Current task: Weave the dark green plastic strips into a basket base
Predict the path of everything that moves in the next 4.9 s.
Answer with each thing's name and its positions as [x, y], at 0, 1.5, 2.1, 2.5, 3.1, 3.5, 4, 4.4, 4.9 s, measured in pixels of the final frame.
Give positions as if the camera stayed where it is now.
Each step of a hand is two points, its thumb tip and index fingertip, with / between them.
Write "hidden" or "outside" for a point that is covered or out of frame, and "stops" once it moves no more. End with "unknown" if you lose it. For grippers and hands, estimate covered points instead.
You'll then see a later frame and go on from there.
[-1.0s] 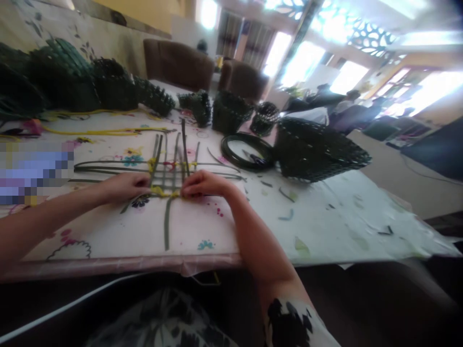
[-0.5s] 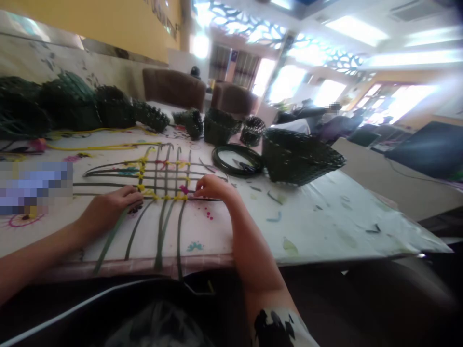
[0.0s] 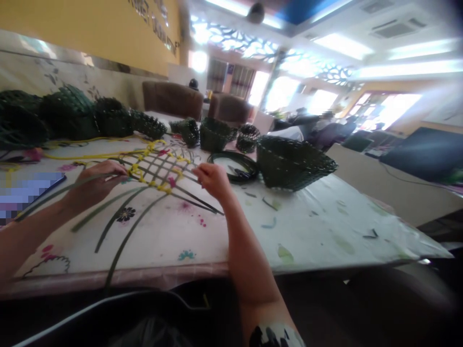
woven green strip basket base with yellow ties: [159, 168] [142, 177] [142, 182] [141, 185] [144, 193] stops
right hand: [194, 173]/[197, 182] [181, 189]/[186, 197] [215, 190]/[211, 191] [230, 171]/[229, 173] [196, 182]/[196, 175] [189, 187]/[192, 177] [165, 203]/[165, 187] [171, 212]/[164, 197] [168, 214]/[166, 212]

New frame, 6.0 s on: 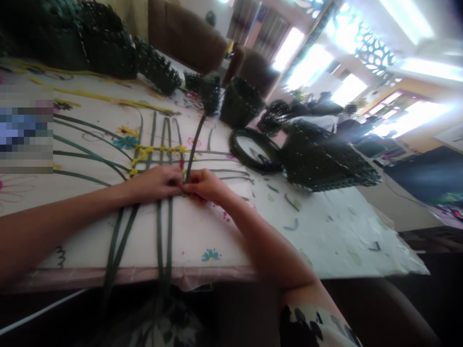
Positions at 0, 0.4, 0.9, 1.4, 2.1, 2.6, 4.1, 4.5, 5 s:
left hand: [181, 190]/[177, 192] [182, 182]/[179, 177] [187, 183]/[187, 181] [183, 185]/[185, 182] [184, 184]/[185, 183] [184, 184]/[187, 184] [184, 183]/[186, 176] [187, 191]/[185, 179] [182, 192]/[182, 181]
right hand: [182, 189]/[187, 189] [181, 188]/[187, 189] [182, 188]/[192, 193] [182, 194]/[193, 191] [174, 179]/[187, 188] [179, 195]/[198, 196] [182, 191]/[197, 193] [187, 199]/[202, 197] [196, 179]/[205, 191]

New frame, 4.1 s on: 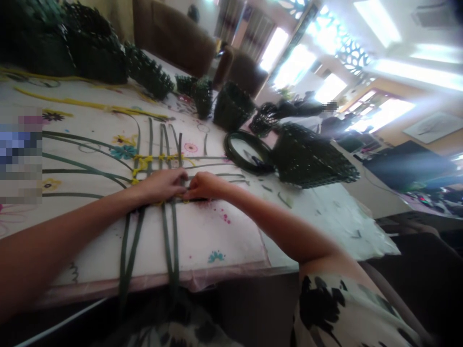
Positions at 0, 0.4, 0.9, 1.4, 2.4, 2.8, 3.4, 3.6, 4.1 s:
left hand: [185, 190]/[186, 182] [189, 197]/[185, 184] [183, 197]/[182, 187] [184, 195]/[187, 180] [170, 223]/[173, 202] [166, 233]/[176, 214] [164, 231]/[175, 221] [171, 237]/[172, 218] [172, 232]/[168, 215]
right hand: [184, 197]/[198, 198] [190, 205]/[204, 202] [197, 185]/[207, 196] [187, 204]/[181, 199] [175, 214]/[181, 204] [175, 215]/[181, 205] [180, 205]/[180, 203] stops

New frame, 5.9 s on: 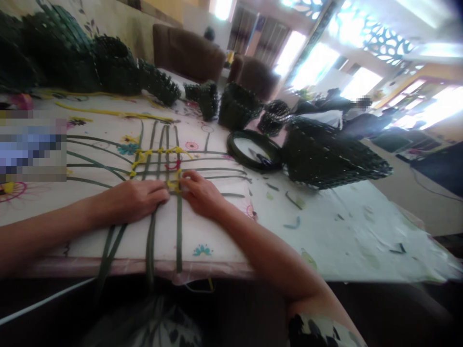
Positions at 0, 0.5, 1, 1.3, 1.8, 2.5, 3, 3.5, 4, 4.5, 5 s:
left hand: [162, 203]/[162, 204] [168, 190]/[164, 191] [169, 189]/[163, 186] [172, 192]/[164, 186] [173, 184]/[173, 182] [150, 203]/[158, 196] [152, 191]/[150, 194] unknown
right hand: [183, 193]/[174, 186] [181, 194]/[173, 191] [182, 192]/[172, 190] [185, 194]/[164, 193] [181, 198]/[166, 197] [178, 196]/[168, 198] [179, 196]/[166, 195] [180, 197]/[166, 196] [181, 197]/[166, 194] [178, 194]/[156, 191] [176, 191]/[154, 193]

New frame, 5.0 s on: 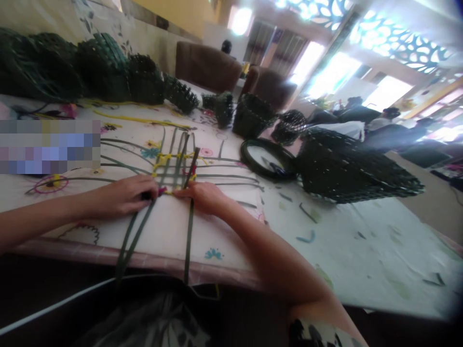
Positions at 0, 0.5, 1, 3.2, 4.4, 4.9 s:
left hand: [153, 202]/[154, 201] [146, 212]/[154, 208] [152, 207]/[155, 200] unknown

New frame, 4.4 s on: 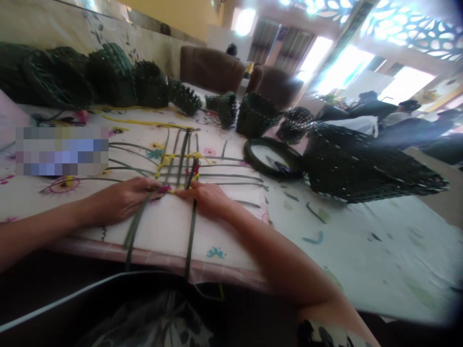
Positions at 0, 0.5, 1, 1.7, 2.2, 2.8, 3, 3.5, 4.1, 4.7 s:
woven green strip basket base with yellow ties: [179, 173] [178, 174] [178, 174] [178, 173] [178, 174] [179, 173] [179, 174] [176, 172] [174, 162] [171, 167]
left hand: [146, 200]/[164, 197] [140, 205]/[151, 193] [150, 186]/[147, 191] [156, 181]/[151, 182] [157, 185]/[155, 185] [156, 187]/[155, 179] [157, 187]/[156, 180] [148, 190]/[146, 182] [149, 177]/[151, 175] [184, 172]/[184, 155]
right hand: [196, 197]/[174, 192] [196, 196]/[174, 192] [196, 197]/[173, 192] [196, 197]/[174, 193] [196, 197]/[174, 193] [196, 199]/[174, 193] [196, 199]/[173, 193] [193, 201]/[178, 200] [201, 188]/[204, 188] [197, 197]/[199, 199]

